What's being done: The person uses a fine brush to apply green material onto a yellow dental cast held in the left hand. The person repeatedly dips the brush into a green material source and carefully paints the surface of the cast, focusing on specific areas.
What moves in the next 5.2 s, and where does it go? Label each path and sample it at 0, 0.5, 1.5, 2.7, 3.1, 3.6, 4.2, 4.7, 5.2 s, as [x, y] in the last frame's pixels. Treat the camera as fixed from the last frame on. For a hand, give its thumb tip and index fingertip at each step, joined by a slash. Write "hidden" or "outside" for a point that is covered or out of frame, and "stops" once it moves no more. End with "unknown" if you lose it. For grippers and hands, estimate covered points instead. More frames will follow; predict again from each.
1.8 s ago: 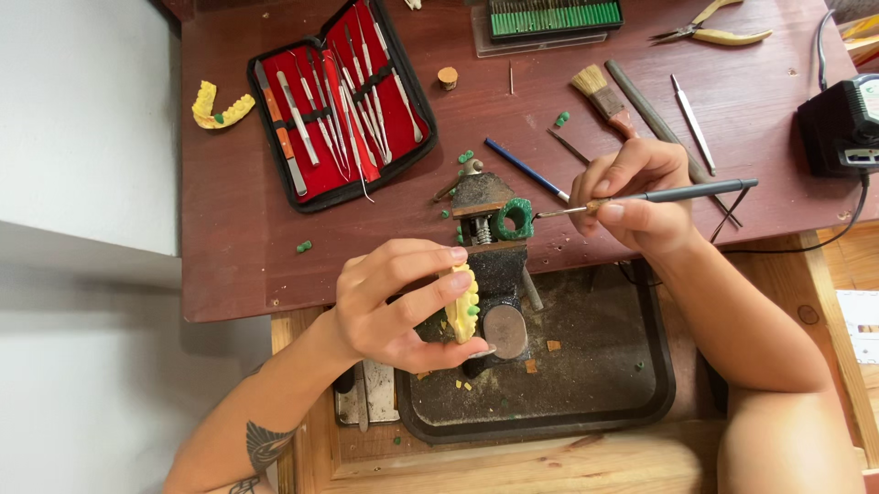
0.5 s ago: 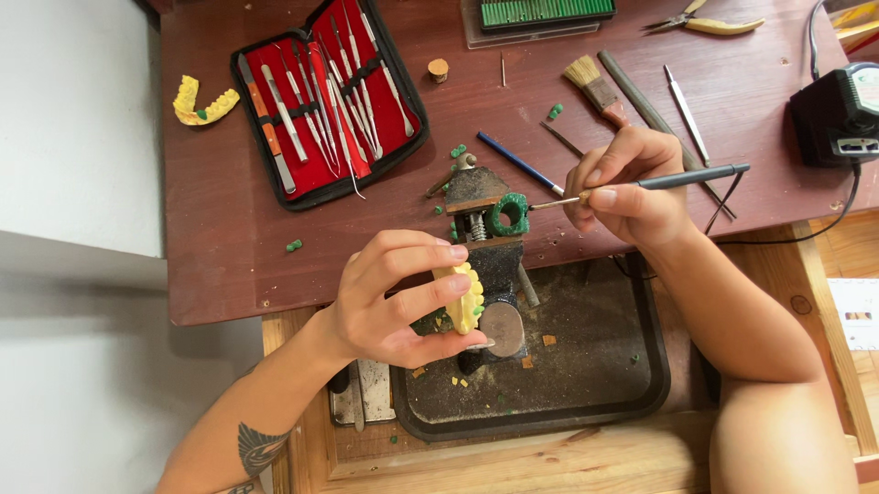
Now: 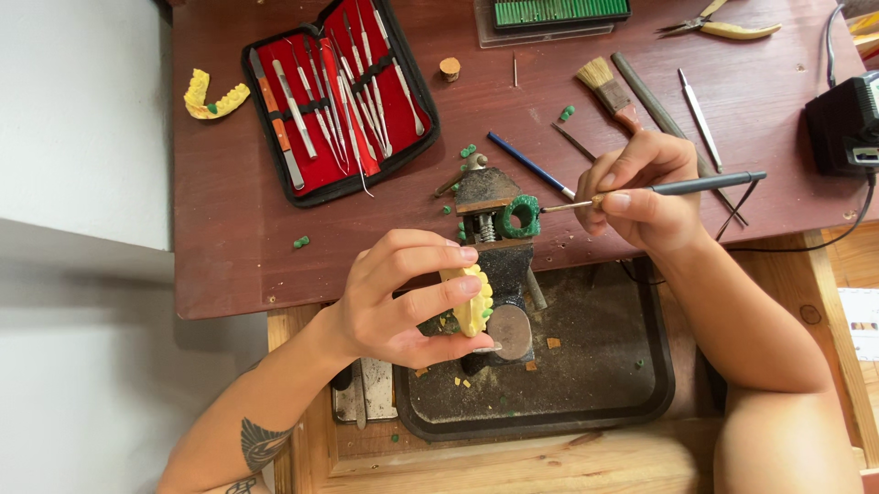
yellow dental cast with green wax tooth: [474, 302] [491, 281] [512, 238] [561, 188] [569, 173] [588, 141] [608, 98] [628, 65] [639, 50]
dark-handled wax pen with fine metal tip: [654, 191] [672, 176] [696, 150] [748, 118] [749, 110] [766, 87] [778, 52] [765, 55] [772, 42]
left hand: [490, 345]/[471, 288] [510, 326]/[493, 262] [526, 281]/[516, 219] [569, 230]/[568, 171] [576, 213]/[578, 154] [592, 180]/[596, 121] [614, 141]/[614, 77] [640, 113]/[631, 37] [648, 93]/[643, 23]
right hand: [609, 202]/[614, 189] [627, 186]/[631, 174] [655, 159]/[661, 146] [702, 128]/[709, 118] [707, 119]/[713, 110] [724, 95]/[730, 87] [737, 80]/[747, 51] [717, 82]/[724, 61] [716, 68]/[726, 48]

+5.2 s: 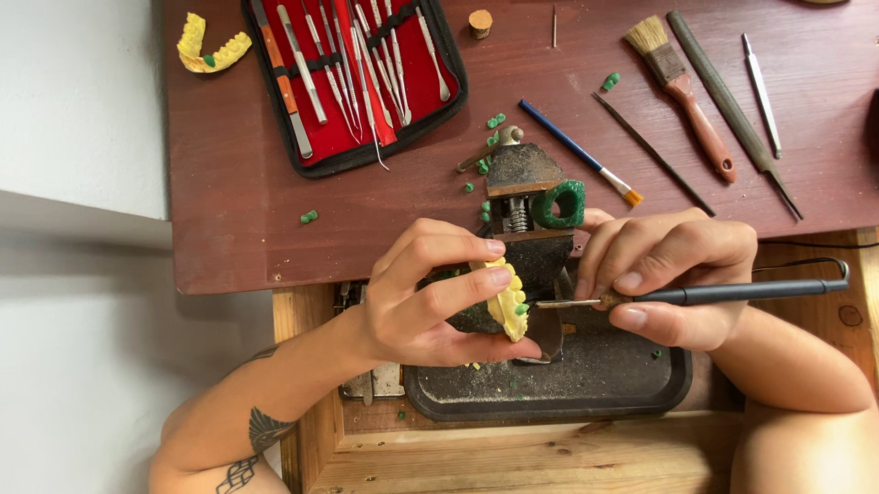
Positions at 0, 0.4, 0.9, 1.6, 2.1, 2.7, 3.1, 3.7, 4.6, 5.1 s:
yellow dental cast with green wax tooth: [508, 302] [520, 259] [538, 206] [554, 143] [567, 104] [579, 57] [588, 28] outside outside outside
dark-handled wax pen with fine metal tip: [689, 295] [695, 249] [710, 195] [716, 132] [727, 93] [732, 44] [741, 13] outside outside outside
left hand: [535, 355]/[502, 277] [545, 313]/[515, 234] [560, 261]/[535, 177] [573, 198]/[552, 114] [582, 157]/[567, 73] [594, 111]/[581, 25] [601, 82]/outside [599, 46]/outside outside outside
right hand: [619, 319]/[628, 294] [624, 275]/[635, 248] [638, 224]/[651, 196] [647, 167]/[659, 140] [657, 127]/[671, 103] [666, 77]/[680, 53] [676, 48]/[690, 23] [672, 0]/outside outside outside

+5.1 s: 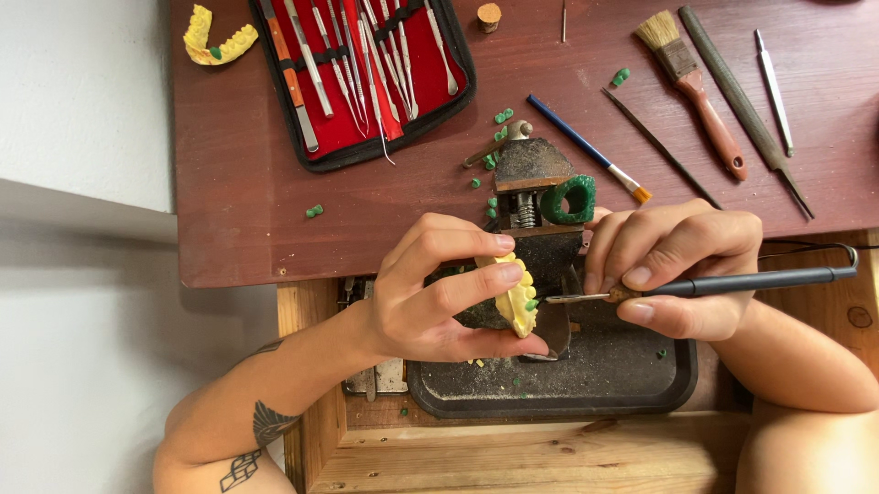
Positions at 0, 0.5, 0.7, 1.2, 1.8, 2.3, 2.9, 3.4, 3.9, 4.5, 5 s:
yellow dental cast with green wax tooth: [518, 298] [514, 247] [512, 227] [509, 176] [506, 123] [502, 85] [491, 46] [489, 11] outside outside outside
dark-handled wax pen with fine metal tip: [699, 287] [691, 230] [689, 209] [675, 149] [668, 103] [659, 67] [641, 28] outside outside outside outside
left hand: [544, 352]/[513, 274] [540, 302]/[509, 221] [536, 284]/[507, 199] [532, 232]/[506, 147] [527, 180]/[502, 90] [520, 142]/[499, 52] [509, 110]/[492, 5] [504, 75]/outside [504, 47]/outside outside outside
right hand: [628, 316]/[638, 287] [621, 264]/[634, 236] [621, 244]/[631, 214] [609, 182]/[620, 155] [603, 139]/[614, 112] [595, 106]/[608, 80] [583, 68]/[593, 42] [577, 36]/[590, 9] [577, 12]/outside outside outside

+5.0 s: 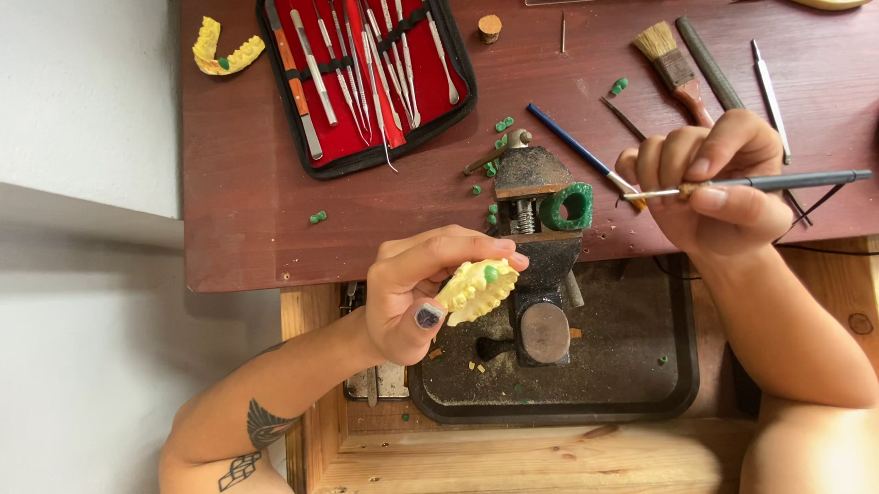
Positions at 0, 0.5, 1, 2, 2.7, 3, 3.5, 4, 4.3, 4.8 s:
yellow dental cast with green wax tooth: [478, 288] [480, 248] [486, 225] [469, 187] [465, 148] [460, 139] [443, 126] [434, 108] [433, 102] [434, 91]
dark-handled wax pen with fine metal tip: [744, 185] [711, 148] [706, 130] [672, 89] [664, 62] [655, 55] [639, 42] [625, 33] [621, 27] [622, 24]
left hand: [432, 307]/[504, 251] [430, 294]/[470, 214] [459, 281]/[483, 199] [455, 178]/[472, 145] [450, 140]/[465, 106] [443, 132]/[459, 97] [431, 119]/[449, 82] [426, 106]/[439, 64] [424, 101]/[434, 58] [424, 86]/[439, 50]
right hand: [702, 200]/[702, 177] [665, 160]/[669, 138] [659, 141]/[667, 120] [627, 101]/[633, 82] [623, 73]/[632, 55] [614, 65]/[624, 46] [600, 53]/[609, 34] [587, 44]/[598, 26] [581, 40]/[592, 22] [584, 33]/[594, 20]

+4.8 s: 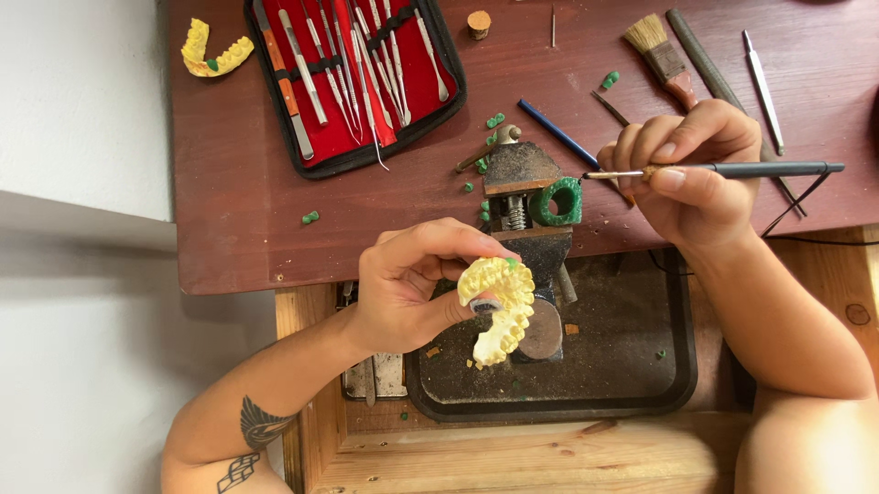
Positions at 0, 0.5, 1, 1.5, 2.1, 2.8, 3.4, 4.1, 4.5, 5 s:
yellow dental cast with green wax tooth: [504, 305] [495, 288] [482, 277] [466, 261] [462, 238] stops
dark-handled wax pen with fine metal tip: [713, 170] [700, 162] [688, 159] [678, 154] [681, 154] [679, 157] [675, 164] [619, 239] [611, 241] [609, 243]
left hand: [488, 300]/[494, 247] [477, 282]/[486, 235] [465, 272]/[474, 223] [448, 256]/[466, 203] [448, 225]/[470, 185] [453, 224]/[470, 189] [453, 226]/[469, 184] [455, 232]/[453, 194] [455, 243]/[450, 204] [447, 236]/[450, 213]
right hand: [660, 179]/[667, 161] [649, 169]/[659, 151] [638, 166]/[648, 148] [628, 160]/[638, 143] [633, 159]/[642, 144] [632, 158]/[641, 144] [627, 165]/[639, 152] [564, 239]/[581, 223] stops

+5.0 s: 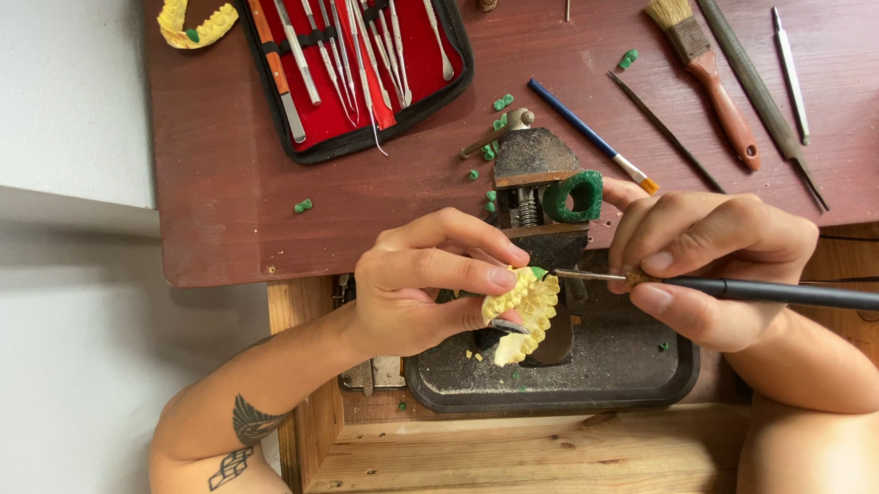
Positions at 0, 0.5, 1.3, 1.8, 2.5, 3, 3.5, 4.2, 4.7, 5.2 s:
left hand: [499, 308]/[503, 283] [499, 306]/[506, 281] [503, 309]/[506, 281] [490, 305]/[507, 284] [492, 301]/[506, 285] [494, 306]/[509, 287] [500, 308]/[511, 290] [497, 307]/[508, 290] [493, 307]/[508, 274] [499, 296]/[503, 255]

